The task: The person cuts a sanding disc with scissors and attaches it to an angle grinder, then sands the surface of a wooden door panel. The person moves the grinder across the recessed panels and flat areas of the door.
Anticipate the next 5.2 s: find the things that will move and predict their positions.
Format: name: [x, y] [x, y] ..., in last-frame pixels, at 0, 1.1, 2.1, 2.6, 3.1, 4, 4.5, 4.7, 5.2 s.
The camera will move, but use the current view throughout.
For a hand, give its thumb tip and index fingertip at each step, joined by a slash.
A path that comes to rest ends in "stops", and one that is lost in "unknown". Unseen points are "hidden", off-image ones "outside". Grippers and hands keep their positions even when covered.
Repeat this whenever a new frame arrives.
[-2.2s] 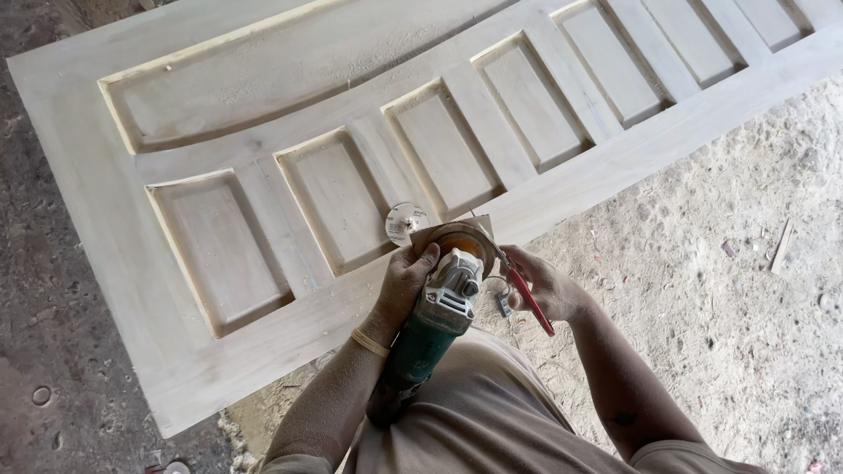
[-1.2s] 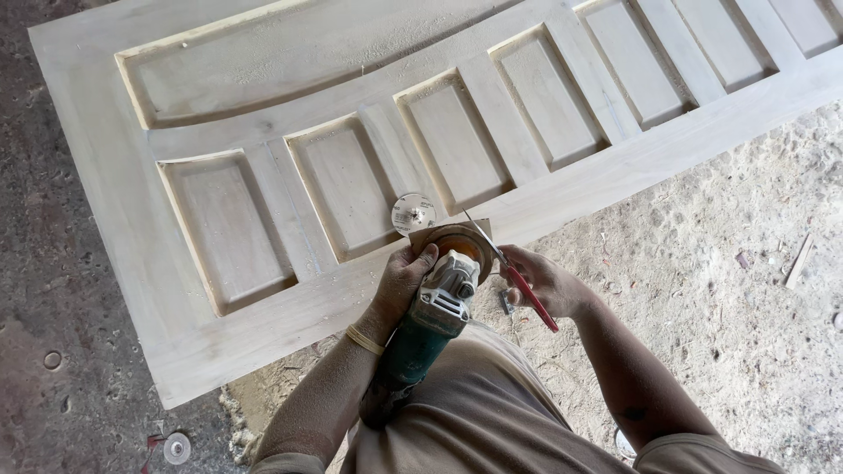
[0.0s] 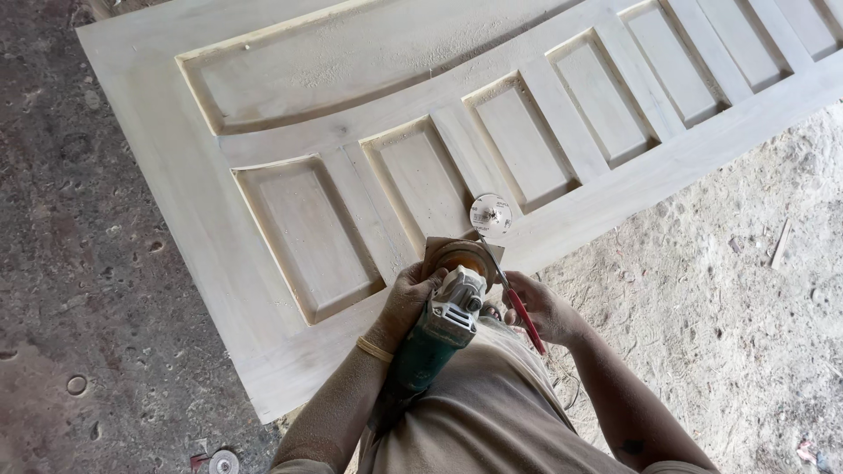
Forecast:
teal angle grinder: [432, 340] [534, 312] [538, 328] [475, 364] [457, 375] [532, 311] [559, 299] [560, 303] [539, 319]
red-handled scissors: [515, 299] [599, 251] [615, 260] [563, 287] [546, 299] [600, 253] [616, 226] [614, 224] [598, 236]
reddish sandpaper disc: [462, 248] [545, 217] [559, 230] [503, 261] [487, 271] [540, 214] [559, 201] [559, 204] [543, 220]
left hand: [443, 271]/[453, 270] [535, 236]/[533, 234] [550, 249]/[545, 248] [493, 279]/[489, 275] [468, 285]/[471, 278] [525, 234]/[531, 226] [551, 222]/[549, 213] [552, 224]/[550, 219] [535, 236]/[538, 231]
right hand: [504, 318]/[495, 280] [591, 271]/[568, 243] [611, 280]/[584, 241] [556, 306]/[537, 271] [542, 318]/[521, 292] [598, 268]/[564, 240] [614, 246]/[584, 225] [615, 243]/[583, 224] [593, 244]/[570, 225]

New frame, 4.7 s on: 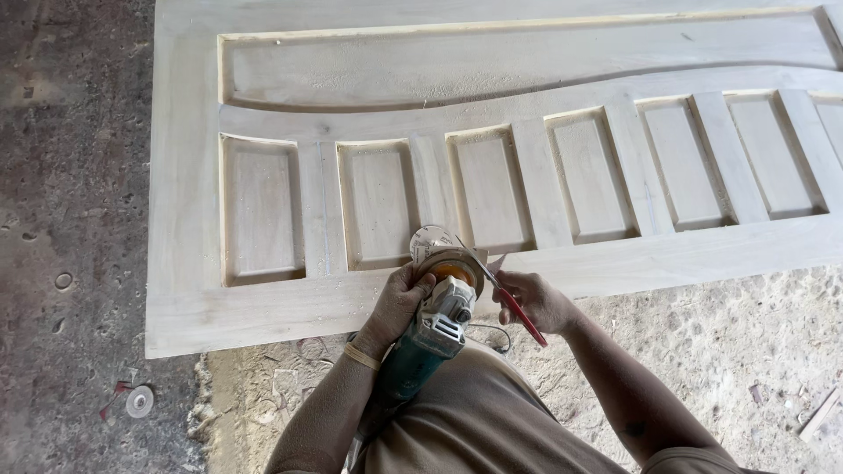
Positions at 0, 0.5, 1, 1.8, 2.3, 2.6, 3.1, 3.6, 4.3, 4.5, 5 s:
teal angle grinder: [420, 353] [393, 361] [341, 369] [331, 373] [375, 369] [411, 363] [456, 382] [450, 399] [305, 430] [257, 445] [227, 444]
red-handled scissors: [507, 298] [483, 303] [412, 312] [414, 331] [444, 346] [500, 333] [565, 335] [559, 341] [354, 368] [270, 380] [203, 341]
reddish sandpaper disc: [452, 259] [432, 269] [391, 281] [398, 296] [440, 292] [466, 284] [499, 294] [492, 306] [345, 332] [294, 344] [246, 340]
left hand: [434, 274]/[443, 271] [416, 281]/[428, 279] [374, 295]/[388, 295] [374, 311]/[388, 313] [415, 302]/[429, 299] [445, 296]/[459, 295] [478, 305]/[484, 301] [474, 319]/[480, 315] [329, 345]/[343, 343] [276, 358]/[292, 356] [231, 354]/[247, 349]
right hand: [495, 314]/[485, 289] [485, 311]/[475, 287] [438, 327]/[433, 309] [445, 350]/[438, 312] [460, 366]/[458, 315] [496, 350]/[521, 280] [538, 346]/[545, 268] [539, 342]/[525, 277] [406, 375]/[386, 282] [353, 380]/[321, 280] [302, 336]/[261, 276]

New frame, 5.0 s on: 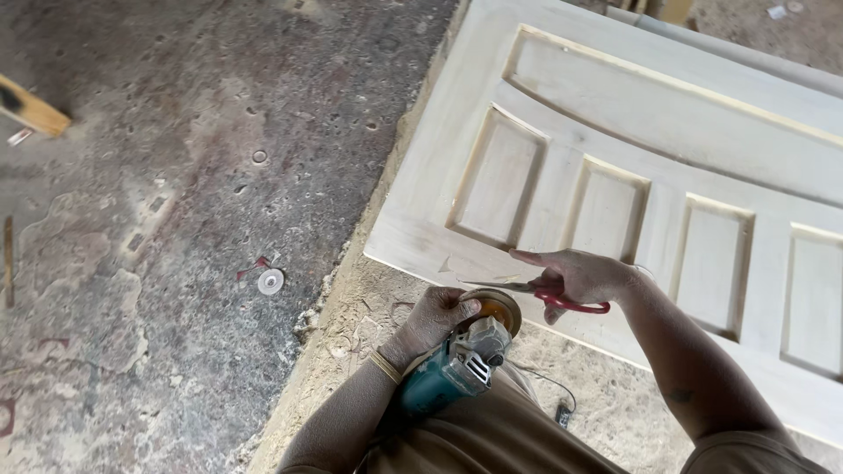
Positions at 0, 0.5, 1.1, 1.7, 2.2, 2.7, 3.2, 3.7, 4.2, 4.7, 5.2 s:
teal angle grinder: [443, 377] [407, 346] [287, 429] [290, 404] [278, 371] [376, 280] [531, 313] [602, 329] [604, 293] [543, 311] [647, 354]
red-handled scissors: [545, 294] [475, 230] [365, 260] [328, 224] [282, 209] [282, 209] hidden hidden hidden hidden hidden
reddish sandpaper disc: [491, 299] [390, 260] [238, 375] [289, 379] [274, 335] [321, 238] [514, 226] [677, 293] [709, 292] [619, 309] [729, 361]
left hand: [479, 305]/[483, 307] [365, 281]/[379, 275] [213, 382]/[227, 363] [228, 352]/[243, 337] [244, 329]/[261, 316] [324, 251]/[319, 236] [542, 270]/[549, 241] [648, 318]/[658, 253] [639, 306]/[665, 243] [587, 322]/[618, 260] [679, 363]/[694, 284]
right hand: [545, 322]/[516, 252] [477, 250]/[470, 232] [367, 272]/[376, 276] [339, 235]/[352, 231] [345, 295]/[354, 300] [377, 294]/[377, 271] [561, 305]/[509, 300] [612, 359]/[648, 315] [679, 281]/[736, 265] [581, 318]/[614, 283] [696, 381]/[805, 356]

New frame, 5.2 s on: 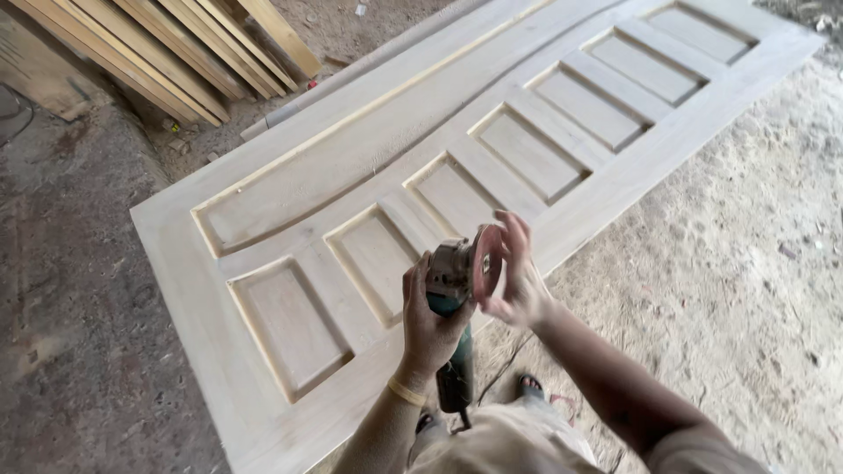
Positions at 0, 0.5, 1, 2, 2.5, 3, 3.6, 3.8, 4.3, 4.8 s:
teal angle grinder: [453, 313] [575, 243] [579, 230] [538, 303] [529, 305] [535, 292] [537, 294] [546, 288] [585, 280] [697, 237]
reddish sandpaper disc: [487, 265] [583, 181] [596, 174] [507, 264] [480, 281] [485, 276] [487, 280] [500, 262] [565, 231] [714, 172]
worn disc with white printed back: [445, 262] [445, 262] [445, 262] [457, 277] [461, 291] [466, 286] [466, 293] [445, 307] hidden hidden
left hand: [477, 293]/[429, 247] [594, 325]/[550, 268] [555, 311]/[538, 299] [446, 276]/[447, 284] [452, 286]/[450, 293] [455, 287]/[455, 291] [452, 291]/[453, 295] [426, 314]/[432, 318] [401, 369]/[401, 376] [686, 314]/[659, 282]
right hand: [482, 299]/[505, 222] [580, 249]/[552, 238] [570, 231]/[561, 226] [520, 311]/[537, 292] [517, 315]/[530, 291] [525, 310]/[535, 288] [530, 309]/[537, 284] [533, 301]/[545, 278] [574, 284]/[579, 271] [708, 227]/[690, 221]

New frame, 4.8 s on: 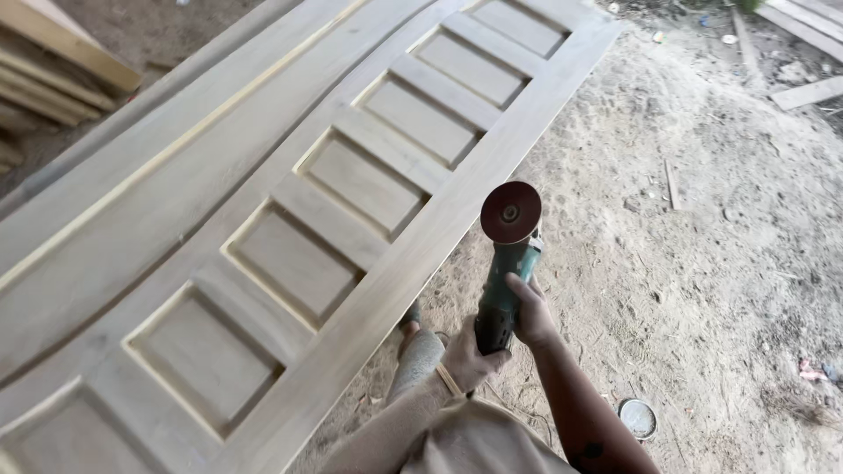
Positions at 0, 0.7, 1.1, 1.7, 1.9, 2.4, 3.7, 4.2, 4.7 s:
teal angle grinder: [507, 276] [606, 182] [631, 119] [647, 18] outside outside [526, 44] [523, 64] [504, 49]
reddish sandpaper disc: [510, 212] [618, 120] [640, 63] outside outside outside [515, 60] [515, 76] [495, 61]
left hand: [509, 354]/[486, 321] [451, 215]/[430, 203] [485, 188]/[461, 175] [487, 170]/[443, 154] [494, 175]/[449, 160] [498, 173]/[462, 172] [521, 123]/[495, 145] stops
right hand: [510, 275]/[500, 260] [638, 150]/[608, 149] [655, 91]/[632, 97] outside outside outside [543, 44]/[521, 42] [540, 60]/[517, 59] [519, 50]/[500, 44]

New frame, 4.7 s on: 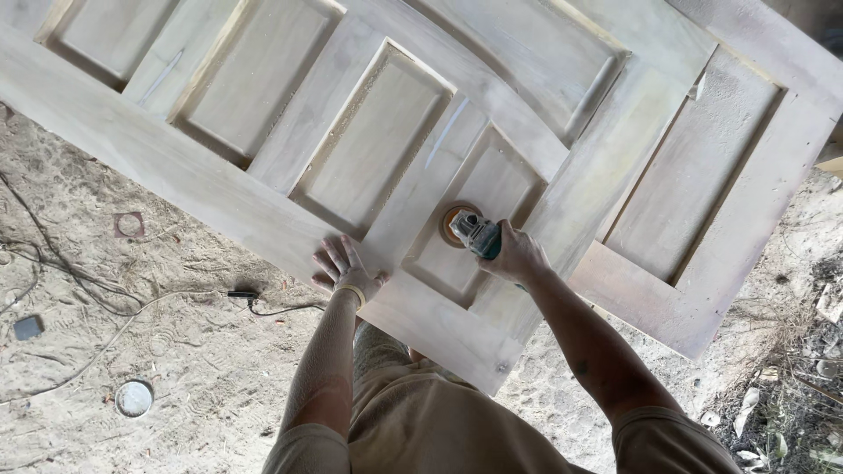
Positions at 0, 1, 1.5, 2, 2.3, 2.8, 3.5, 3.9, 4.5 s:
teal angle grinder: [485, 238] [529, 207] [489, 277] [489, 274] [498, 256] [526, 209] [480, 262] [486, 244] [519, 189]
reddish sandpaper disc: [460, 224] [502, 186] [465, 260] [466, 257] [474, 240] [500, 188] [458, 247] [463, 231] [493, 173]
right hand: [480, 261]/[499, 233] [511, 220]/[545, 194] [486, 304]/[507, 264] [481, 300]/[503, 264] [488, 286]/[512, 252] [510, 224]/[544, 195] [478, 287]/[497, 249] [481, 271]/[501, 236] [503, 211]/[534, 182]

